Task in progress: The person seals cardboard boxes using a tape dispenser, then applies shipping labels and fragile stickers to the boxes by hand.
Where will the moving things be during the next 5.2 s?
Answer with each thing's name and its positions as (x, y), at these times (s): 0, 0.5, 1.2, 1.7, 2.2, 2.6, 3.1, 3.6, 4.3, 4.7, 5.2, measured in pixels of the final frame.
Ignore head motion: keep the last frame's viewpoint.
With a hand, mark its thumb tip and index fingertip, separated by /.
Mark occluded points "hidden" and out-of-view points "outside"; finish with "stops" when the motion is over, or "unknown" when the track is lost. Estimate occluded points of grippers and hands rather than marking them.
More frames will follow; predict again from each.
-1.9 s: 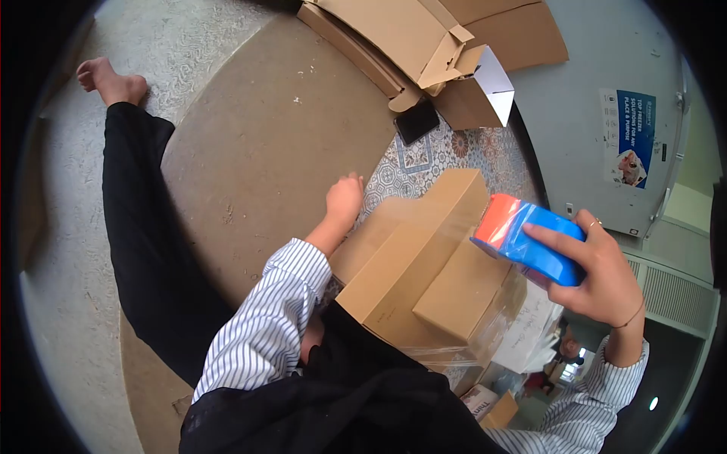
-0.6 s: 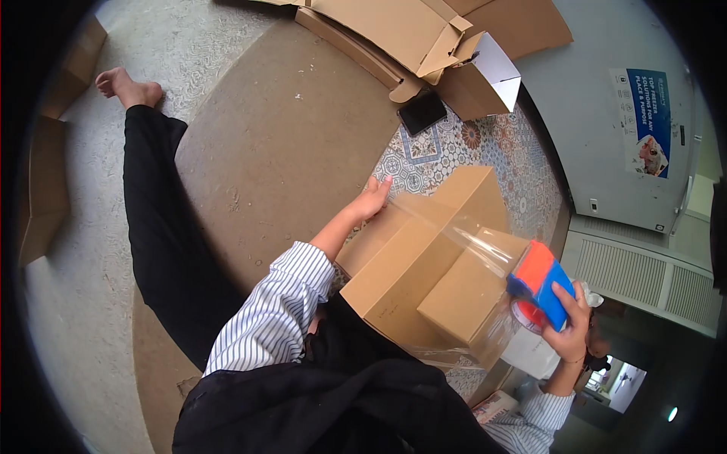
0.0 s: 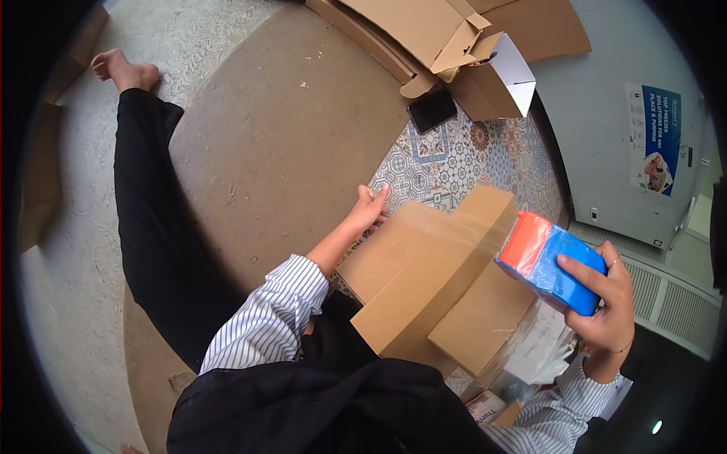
blue and orange tape dispenser: (550, 264) (528, 293) (551, 334) (553, 339) (542, 320) (573, 318) (546, 344) (501, 347) (457, 336) (461, 353) (458, 371)
taped stack of three cardboard boxes: (437, 284) (436, 293) (435, 293) (437, 298) (457, 296) (457, 300) (483, 337) (485, 332) (419, 244) stops
left hand: (387, 185)/(375, 196) (392, 204)/(373, 207) (394, 218)/(379, 214) (395, 220)/(387, 238) (462, 372)/(479, 326) (410, 344)/(431, 305) (506, 353)/(536, 327) (498, 338)/(527, 312) (445, 343)/(411, 278) (466, 353)/(504, 336) (426, 331)/(451, 321)
right hand: (573, 310)/(564, 260) (546, 337)/(538, 285) (562, 371)/(566, 331) (560, 375)/(567, 338) (549, 352)/(551, 316) (574, 352)/(574, 314) (540, 367)/(550, 340) (497, 364)/(508, 351) (437, 350)/(469, 344) (448, 364)/(466, 355) (449, 384)/(459, 372)

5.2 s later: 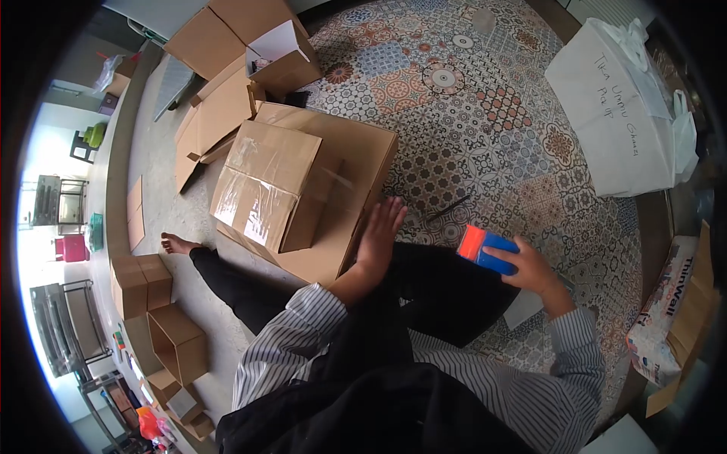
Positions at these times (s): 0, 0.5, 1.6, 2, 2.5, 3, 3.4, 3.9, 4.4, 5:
blue and orange tape dispenser: (486, 250) (425, 234) (432, 228) (429, 227) (428, 227) (424, 217) (364, 205) (353, 205) (426, 171) (433, 166)
taped stack of three cardboard boxes: (301, 190) (301, 190) (301, 190) (301, 190) (302, 190) (284, 183) (270, 180) (272, 184) (273, 183) (296, 166)
left hand: (390, 235)/(404, 207) (365, 222)/(365, 207) (399, 272)/(407, 256) (278, 277)/(281, 271) (301, 211)/(253, 188) (238, 184)/(213, 172) (196, 169)/(189, 163) (197, 171)/(190, 164) (202, 171)/(191, 165) (298, 166)/(257, 159)
right hand: (498, 274)/(480, 250) (443, 260)/(422, 235) (443, 242)/(440, 232) (444, 241)/(437, 229) (445, 240)/(444, 230) (443, 236)/(423, 216) (383, 230)/(361, 203) (365, 217)/(351, 201) (348, 192)/(359, 180) (403, 175)/(415, 160)

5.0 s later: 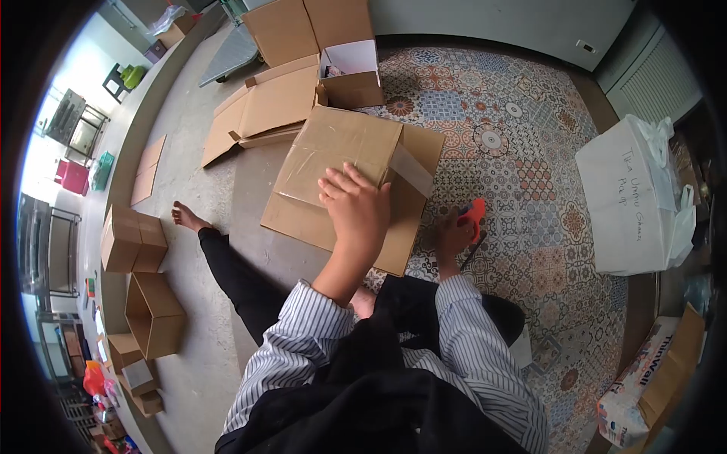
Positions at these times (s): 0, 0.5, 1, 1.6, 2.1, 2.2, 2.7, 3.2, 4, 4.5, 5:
blue and orange tape dispenser: (474, 218) (485, 234) (468, 235) (253, 292) (194, 183) (190, 184) (305, 170) (198, 222) stops
left hand: (380, 184)/(343, 164) (243, 223)/(262, 213) (263, 247)/(264, 237) (253, 277)/(265, 276) (284, 225)/(286, 225) (286, 226)/(287, 226) (288, 223)/(288, 223) (282, 227)/(281, 226) (311, 229)/(311, 229) (337, 227)/(340, 226) (310, 221)/(313, 221)
right hand: (443, 219)/(457, 208) (501, 223)/(504, 214) (492, 276)/(507, 211) (283, 327)/(242, 294) (171, 197)/(177, 178) (168, 193)/(175, 178) (323, 181)/(300, 157) (246, 257)/(244, 238) (290, 254)/(300, 245) (297, 261)/(304, 254) (299, 261)/(305, 255)

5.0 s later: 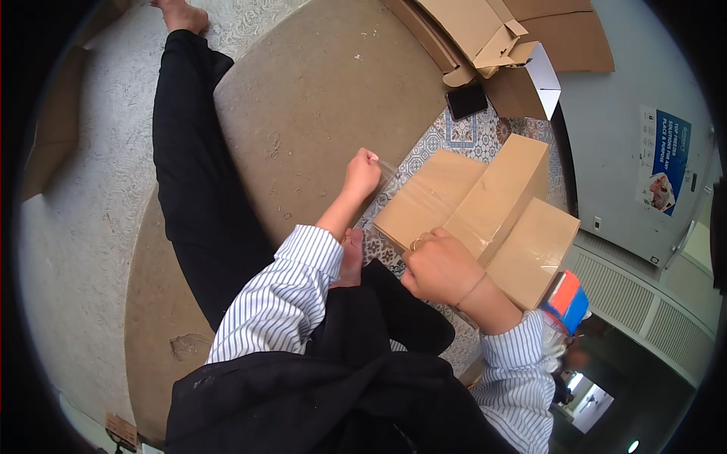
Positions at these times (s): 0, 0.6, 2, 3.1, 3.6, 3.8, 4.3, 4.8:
blue and orange tape dispenser: (566, 302) (566, 302) (566, 302) (559, 289) (544, 304) (524, 301) (464, 270) (472, 277)
left hand: (373, 160)/(374, 160) (382, 186)/(373, 180) (405, 196)/(404, 206) (508, 308)/(525, 305) (532, 317)/(554, 297) unknown
right hand: (412, 272)/(421, 268) (412, 277)/(420, 273) (408, 278)/(419, 274) (556, 317)/(572, 290) (537, 327)/(548, 309) (518, 326)/(528, 309) (462, 286)/(466, 271) (471, 292)/(475, 277)

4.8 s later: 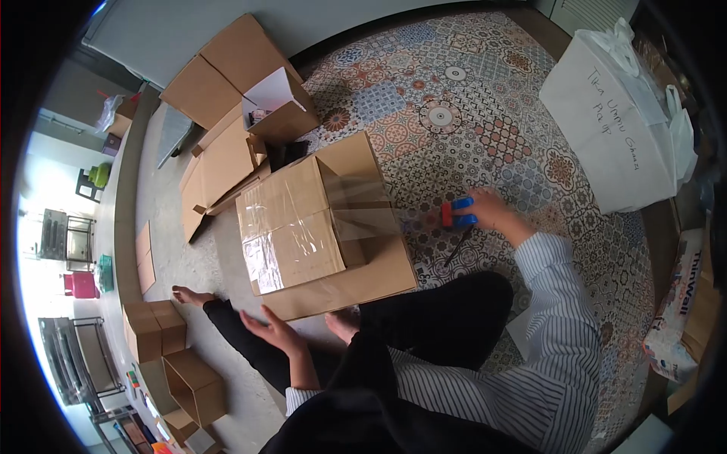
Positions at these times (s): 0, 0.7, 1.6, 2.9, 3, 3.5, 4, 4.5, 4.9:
blue and orange tape dispenser: (458, 213) (411, 224) (383, 234) (427, 197) stops
taped stack of three cardboard boxes: (321, 229) (321, 229) (279, 242) (270, 245) (275, 241) (319, 224) (313, 229) (297, 248) (299, 256)
left hand: (261, 307)/(244, 308) (356, 237)/(325, 197) (213, 277)/(198, 246) (217, 278)/(200, 246) (227, 276)/(205, 243) (213, 289)/(208, 273) (255, 277)/(271, 266) (227, 304)/(244, 291) (241, 296)/(257, 281)
right hand: (476, 224)/(453, 213) (416, 230)/(408, 224) (403, 248)/(379, 237) (384, 223)/(393, 198) (356, 230)/(369, 213) (368, 229)/(375, 208) (409, 200)/(393, 189) (330, 310)/(358, 279) (546, 311)/(557, 316)

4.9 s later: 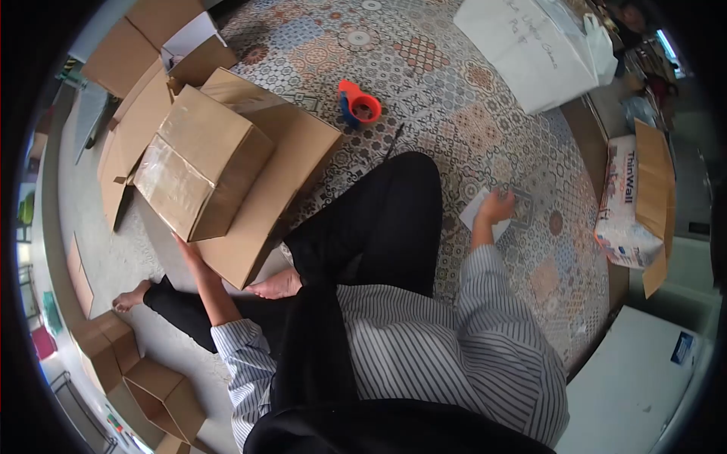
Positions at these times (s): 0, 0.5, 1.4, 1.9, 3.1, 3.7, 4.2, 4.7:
blue and orange tape dispenser: (359, 104) (359, 104) (359, 104) (357, 103) (337, 271) (475, 134) (498, 167) (498, 167)
white paper shipping label: (482, 213) (483, 207) (178, 152) (173, 157) stops
cut strip of clear tape: hidden hidden hidden hidden (259, 303) (260, 284) (276, 271) (229, 293)
left hand: (175, 236)/(189, 220) (160, 236)/(184, 221) (165, 203)/(151, 193) (159, 229)/(149, 219) (223, 300)/(233, 297) (245, 324)/(234, 297) (256, 310)/(251, 284) (219, 328)/(216, 308)
right hand: (498, 187)/(510, 193) (489, 223)/(490, 217) (333, 106)/(339, 89) (348, 119)/(358, 102) (366, 284)/(352, 274) (468, 141)/(469, 131) (451, 175)/(457, 178) (402, 103)/(411, 93)

